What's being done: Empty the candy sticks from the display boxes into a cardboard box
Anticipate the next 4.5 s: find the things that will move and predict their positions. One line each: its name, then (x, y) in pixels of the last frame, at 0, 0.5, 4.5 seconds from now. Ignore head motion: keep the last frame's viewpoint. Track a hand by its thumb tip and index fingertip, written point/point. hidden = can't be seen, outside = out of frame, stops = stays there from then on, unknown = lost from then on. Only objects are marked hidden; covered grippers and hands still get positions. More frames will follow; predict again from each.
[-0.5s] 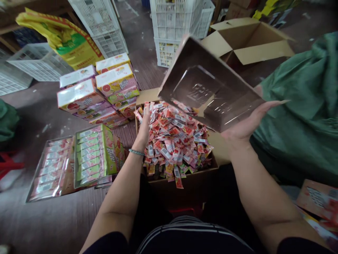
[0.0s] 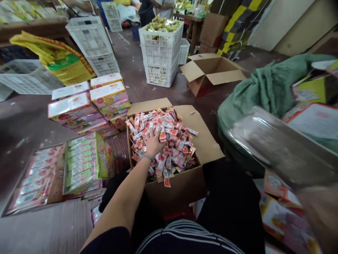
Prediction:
large cardboard box of candy sticks: (166, 154) (166, 154) (168, 139)
left hand: (165, 141)/(160, 128) (149, 125)/(146, 117) (142, 154)/(128, 155)

